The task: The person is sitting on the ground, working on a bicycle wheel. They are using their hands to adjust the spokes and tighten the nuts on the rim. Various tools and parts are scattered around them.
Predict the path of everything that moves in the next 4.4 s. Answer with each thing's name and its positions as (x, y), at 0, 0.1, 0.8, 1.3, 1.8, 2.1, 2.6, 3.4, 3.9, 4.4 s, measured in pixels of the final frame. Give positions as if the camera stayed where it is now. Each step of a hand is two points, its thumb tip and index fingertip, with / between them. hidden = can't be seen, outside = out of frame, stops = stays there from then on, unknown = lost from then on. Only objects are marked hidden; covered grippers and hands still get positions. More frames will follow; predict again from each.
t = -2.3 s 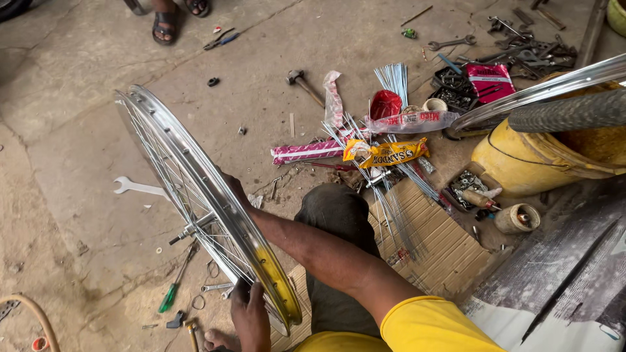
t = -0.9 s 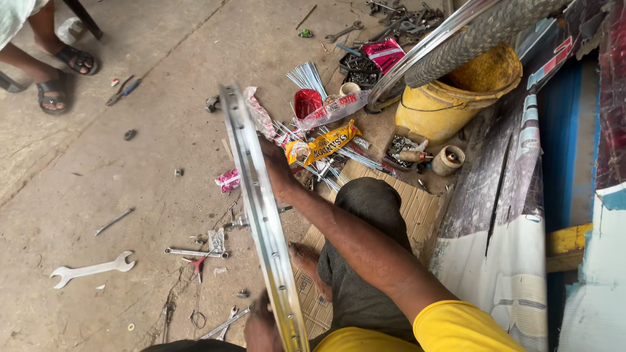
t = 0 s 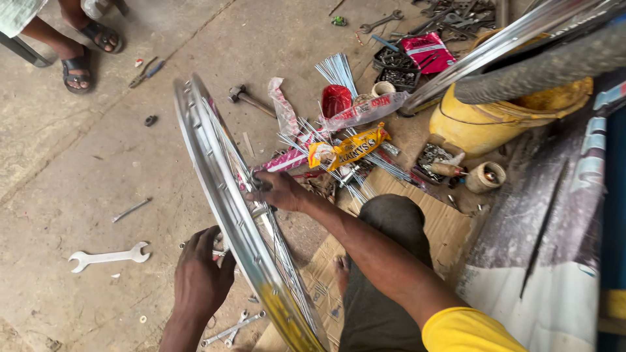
silver spoked bicycle wheel: (246, 217) (248, 218) (228, 207) (260, 217) (255, 217) (259, 208) (268, 209) (239, 226) (236, 226) (246, 227)
left hand: (229, 250)/(219, 231) (230, 244)/(222, 221) (229, 227)/(220, 217) (230, 209)/(233, 232) (207, 203)/(223, 224) (207, 203)/(223, 223) (216, 206)/(230, 224) (223, 233)/(212, 225) (248, 282)/(264, 283) (265, 295)/(267, 289)
right hand: (250, 195)/(254, 186) (251, 204)/(256, 193) (268, 231)/(256, 197) (266, 208)/(275, 199) (258, 188)/(265, 195) (256, 189)/(263, 196) (250, 192)/(268, 198) (252, 201)/(272, 211) (254, 204)/(269, 206) (243, 179)/(247, 189)

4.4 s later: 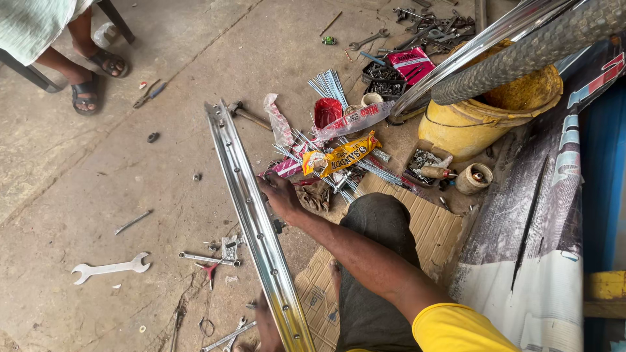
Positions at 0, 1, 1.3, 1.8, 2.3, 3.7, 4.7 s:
silver spoked bicycle wheel: (258, 227) (278, 220) (271, 219) (231, 202) (227, 219) (228, 221) (196, 226)
left hand: (274, 297)/(274, 292) (266, 282)/(259, 275) (270, 287)/(264, 284) (266, 306)/(227, 278) (261, 314)/(212, 291) (258, 341)/(217, 318) (247, 320)/(195, 293)
right hand: (259, 179)/(260, 190) (268, 179)/(258, 184) (259, 175)/(251, 187) (250, 165)/(238, 177) (245, 171)/(231, 179) (235, 179)/(231, 185) (230, 246)/(221, 241)

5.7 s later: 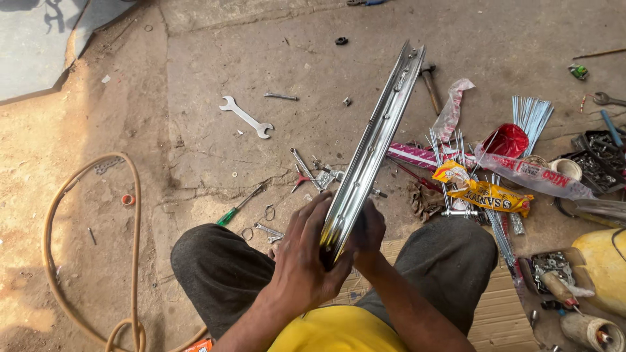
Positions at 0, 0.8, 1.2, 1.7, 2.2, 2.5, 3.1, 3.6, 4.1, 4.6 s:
silver spoked bicycle wheel: (372, 156) (361, 168) (355, 160) (378, 171) (364, 156) (354, 153) (344, 158) (346, 159) (351, 161) (357, 158)
left hand: (345, 258)/(326, 206) (336, 279)/(319, 233) (338, 251)/(322, 200) (334, 289)/(324, 251) (354, 246)/(324, 187) (355, 251)/(314, 186) (350, 260)/(302, 186) (350, 261)/(307, 186) (355, 257)/(320, 181) (360, 262)/(320, 184)
right hand: (357, 214)/(348, 202) (347, 225)/(338, 210) (365, 224)/(356, 209) (356, 208)/(352, 190) (349, 222)/(351, 199) (347, 223)/(333, 197) (325, 226)/(330, 193) (338, 205)/(333, 188) (341, 211)/(335, 199) (356, 213)/(345, 193)

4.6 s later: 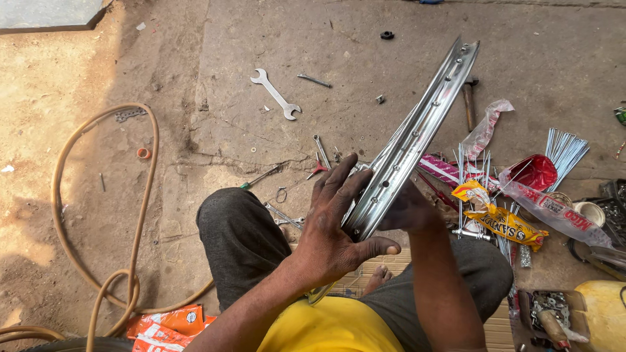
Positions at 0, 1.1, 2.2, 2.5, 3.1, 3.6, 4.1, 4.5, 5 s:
silver spoked bicycle wheel: (405, 152) (409, 156) (413, 163) (411, 166) (409, 164) (416, 157) (396, 184) (411, 180) (405, 185)
left hand: (397, 258)/(368, 172) (383, 261)/(363, 190) (400, 273)/(378, 186) (400, 271)/(379, 187) (400, 270)/(380, 188) (372, 239)/(375, 207) (374, 217)/(373, 187) (378, 203)/(379, 176) (380, 197)/(378, 168)
right hand: (386, 208)/(378, 185) (383, 210)/(390, 202) (381, 215)/(390, 204) (380, 227)/(385, 216) (368, 211)/(367, 206) (370, 220)/(377, 214) (369, 216)/(368, 204) (368, 202)/(371, 198) (372, 206)/(373, 175)

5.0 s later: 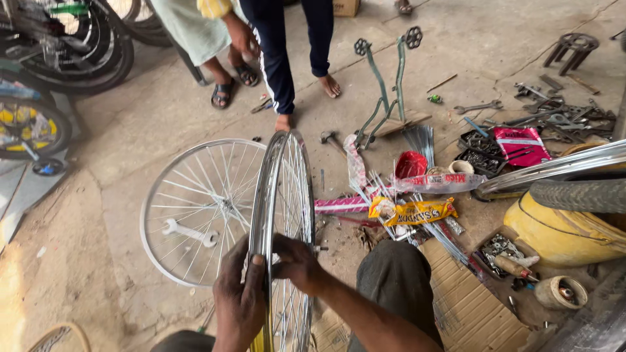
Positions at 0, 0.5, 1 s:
left hand: (257, 260)/(250, 239) (258, 252)/(247, 234) (267, 248)/(245, 221)

